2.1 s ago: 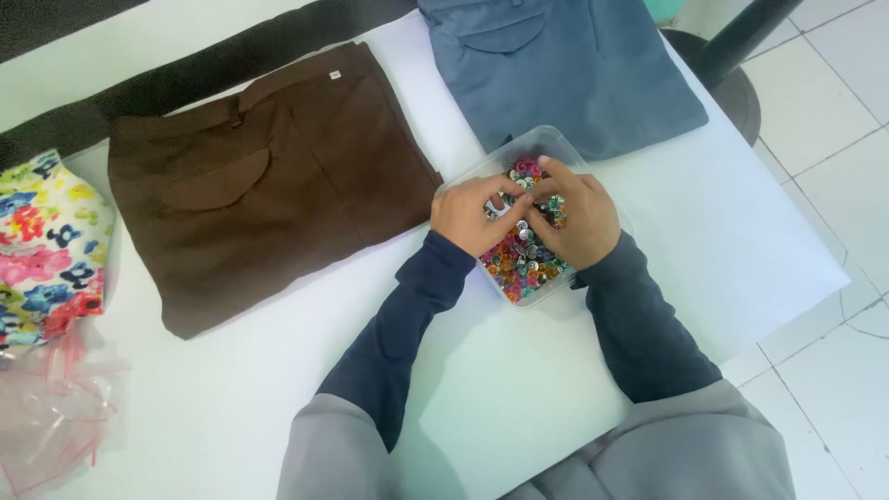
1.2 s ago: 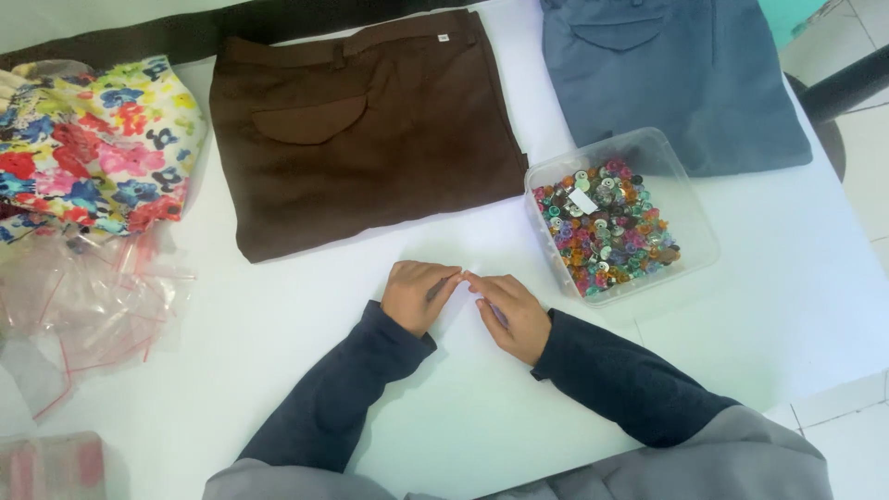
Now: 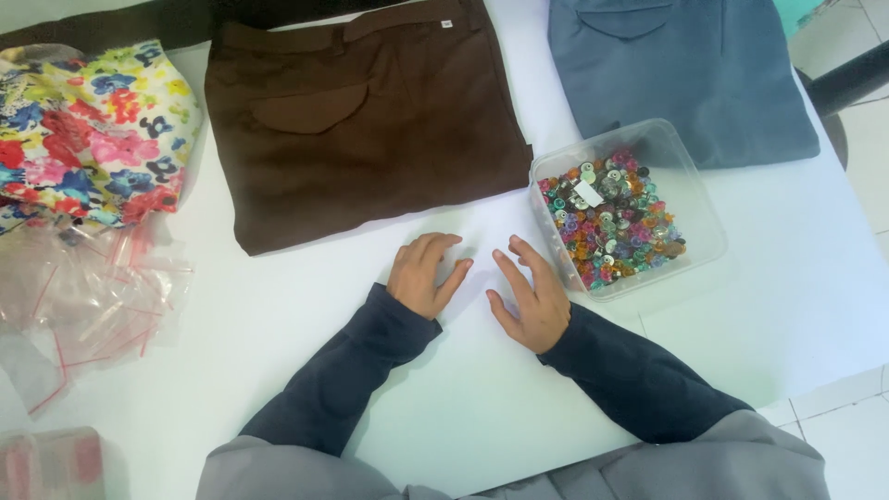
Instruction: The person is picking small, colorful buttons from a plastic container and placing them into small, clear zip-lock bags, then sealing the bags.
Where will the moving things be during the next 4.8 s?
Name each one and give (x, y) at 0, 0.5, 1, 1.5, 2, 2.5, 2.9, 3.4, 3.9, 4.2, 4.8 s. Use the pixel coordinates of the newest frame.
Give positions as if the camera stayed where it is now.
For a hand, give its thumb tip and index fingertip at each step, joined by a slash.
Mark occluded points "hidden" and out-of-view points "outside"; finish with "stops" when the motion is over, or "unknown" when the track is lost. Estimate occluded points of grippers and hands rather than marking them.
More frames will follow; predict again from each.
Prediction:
small orange button: hidden hidden hidden (592, 214) (564, 249) (433, 274) (432, 271) (426, 268) stops
left hand: (467, 261)/(459, 242) (572, 268)/(581, 243) (572, 244)/(564, 239) (577, 222)/(580, 204) (557, 255)/(561, 240) (430, 277)/(431, 272) (435, 278)/(434, 266) (433, 274)/(430, 262) (439, 277)/(428, 254) (453, 287)/(443, 262) (586, 223)/(581, 226)
right hand: (490, 285)/(494, 253) (591, 237)/(583, 219) (582, 260)/(577, 249) (599, 218)/(598, 206) (569, 251)/(567, 245) (466, 285)/(461, 260) (458, 266)/(452, 255) (463, 268)/(454, 257) (458, 281)/(455, 252) (469, 324)/(465, 321) (593, 222)/(590, 199)

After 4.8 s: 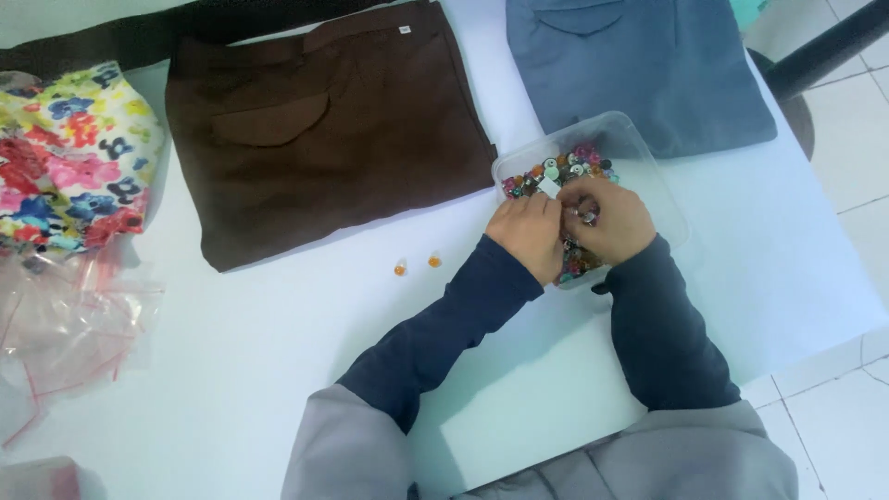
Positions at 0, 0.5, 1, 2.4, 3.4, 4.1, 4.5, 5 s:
small orange button: hidden hidden (567, 204) (409, 305) (375, 281) stops
left hand: (555, 217)/(551, 220) (541, 231)/(539, 226) (546, 222)/(546, 220) (408, 307)/(406, 304) (370, 281)/(365, 277) (378, 288)/(366, 276) (380, 299)/(365, 280) (552, 252)/(553, 233)
right hand: (564, 216)/(560, 193) (572, 220)/(566, 206) (582, 201)/(571, 181) (411, 308)/(408, 304) (405, 281)/(402, 261) (416, 277)/(413, 258) (463, 296)/(460, 287) (575, 216)/(580, 197)

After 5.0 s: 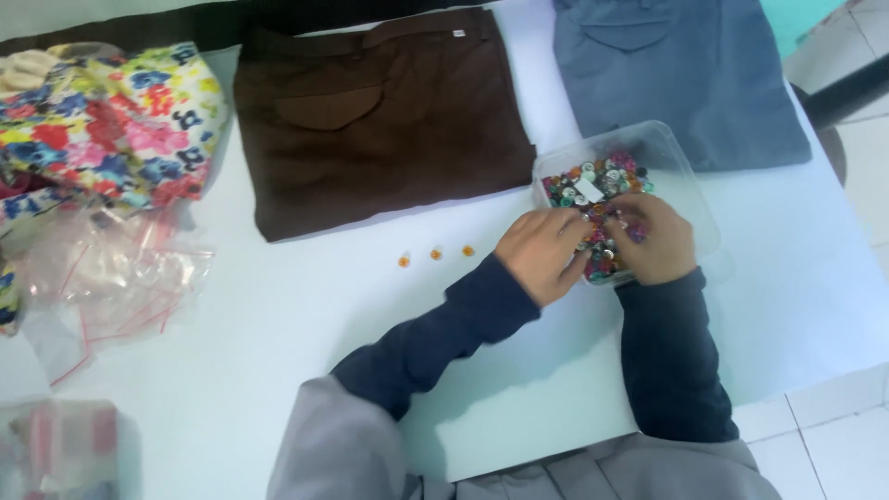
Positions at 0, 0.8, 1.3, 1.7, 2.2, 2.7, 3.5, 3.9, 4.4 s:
small orange button: hidden hidden hidden (612, 201) (598, 215) (459, 301) (372, 271) stops
left hand: (583, 251)/(587, 233) (581, 224)/(575, 229) (594, 217)/(599, 212) (607, 204)/(608, 197) (599, 218)/(593, 213) (463, 305)/(456, 302) (374, 274)/(368, 267) stops
right hand: (607, 221)/(613, 202) (593, 242)/(597, 227) (607, 218)/(605, 215) (616, 202)/(615, 202) (607, 216)/(599, 214) (464, 300)/(460, 300) (406, 277)/(407, 255) (406, 271)/(404, 261) (432, 259)/(435, 245)

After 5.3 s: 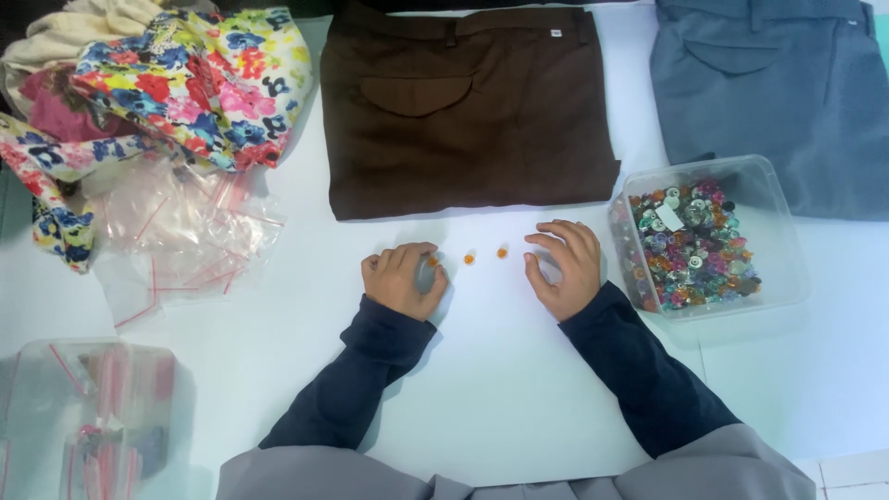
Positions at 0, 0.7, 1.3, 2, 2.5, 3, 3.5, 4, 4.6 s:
small orange button: hidden hidden hidden (674, 230) (634, 265) (446, 296) (408, 261) stops
left hand: (439, 269)/(433, 252) (673, 260)/(678, 240) (636, 248)/(629, 249) (668, 236)/(677, 220) (632, 268)/(627, 263) (446, 299)/(439, 296) (407, 265)/(404, 259) (410, 265)/(406, 256) (411, 268)/(407, 252)
right hand: (526, 255)/(525, 241) (688, 240)/(685, 221) (662, 258)/(661, 244) (682, 238)/(684, 231) (633, 258)/(638, 265) (450, 296)/(449, 292) (524, 258)/(522, 234) stops

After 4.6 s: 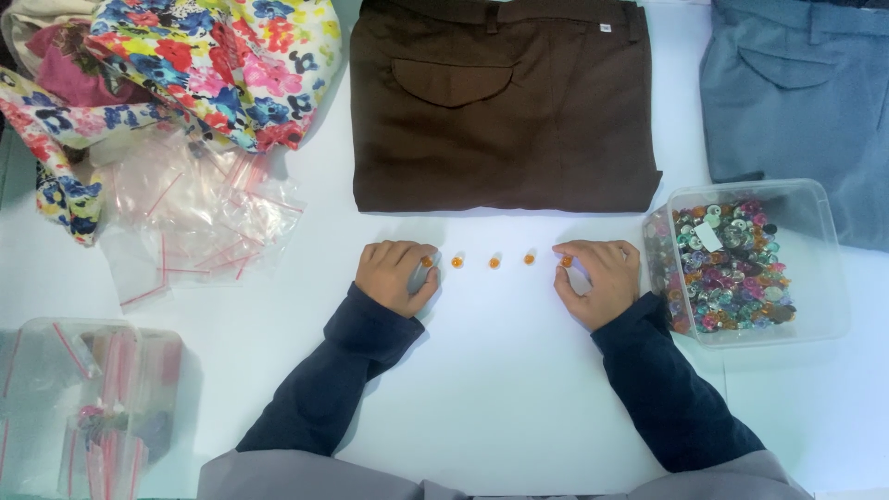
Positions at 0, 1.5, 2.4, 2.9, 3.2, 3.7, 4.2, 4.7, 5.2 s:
small orange button: hidden hidden hidden hidden hidden hidden (749, 223) (675, 271) (532, 289)
left hand: (435, 269)/(432, 252) (698, 270)/(709, 246) (683, 255)/(685, 245) (677, 258)/(674, 256) (678, 261)/(674, 255) (701, 244)/(689, 243) (754, 219)/(748, 214) (677, 279)/(677, 274) (533, 292)/(527, 290)
right hand: (557, 265)/(554, 250) (741, 254)/(744, 222) (739, 233)/(738, 228) (750, 255)/(732, 245) (751, 256)/(732, 245) (727, 262)/(731, 243) (758, 230)/(767, 221) (682, 278)/(685, 266) (544, 292)/(540, 290)

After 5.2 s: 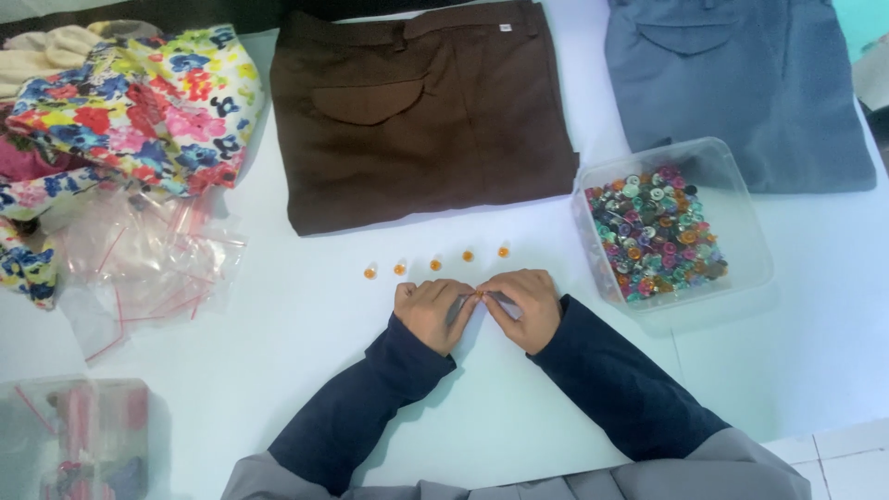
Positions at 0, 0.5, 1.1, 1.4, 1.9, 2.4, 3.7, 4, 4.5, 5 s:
small orange button: (478, 293) (470, 284) (466, 284) (464, 282) (461, 278) (461, 278) (461, 278) (461, 278) (462, 282) (461, 285)
small orange button: hidden hidden hidden hidden hidden hidden (593, 259) (472, 311) (425, 292) (424, 291)
left hand: (475, 296)/(470, 295) (466, 288)/(461, 285) (468, 289)/(463, 277) (501, 316)/(498, 297) (630, 247)/(636, 244) (614, 240)/(615, 245) (588, 267)/(594, 263) (467, 316)/(473, 309) (431, 298)/(431, 289) (431, 297)/(430, 286)
right hand: (485, 295)/(480, 293) (474, 288)/(471, 283) (481, 291)/(477, 276) (518, 300)/(514, 289) (646, 237)/(650, 222) (623, 256)/(632, 240) (592, 258)/(602, 257) (479, 317)/(475, 311) (458, 290)/(455, 272) (457, 291)/(455, 278)

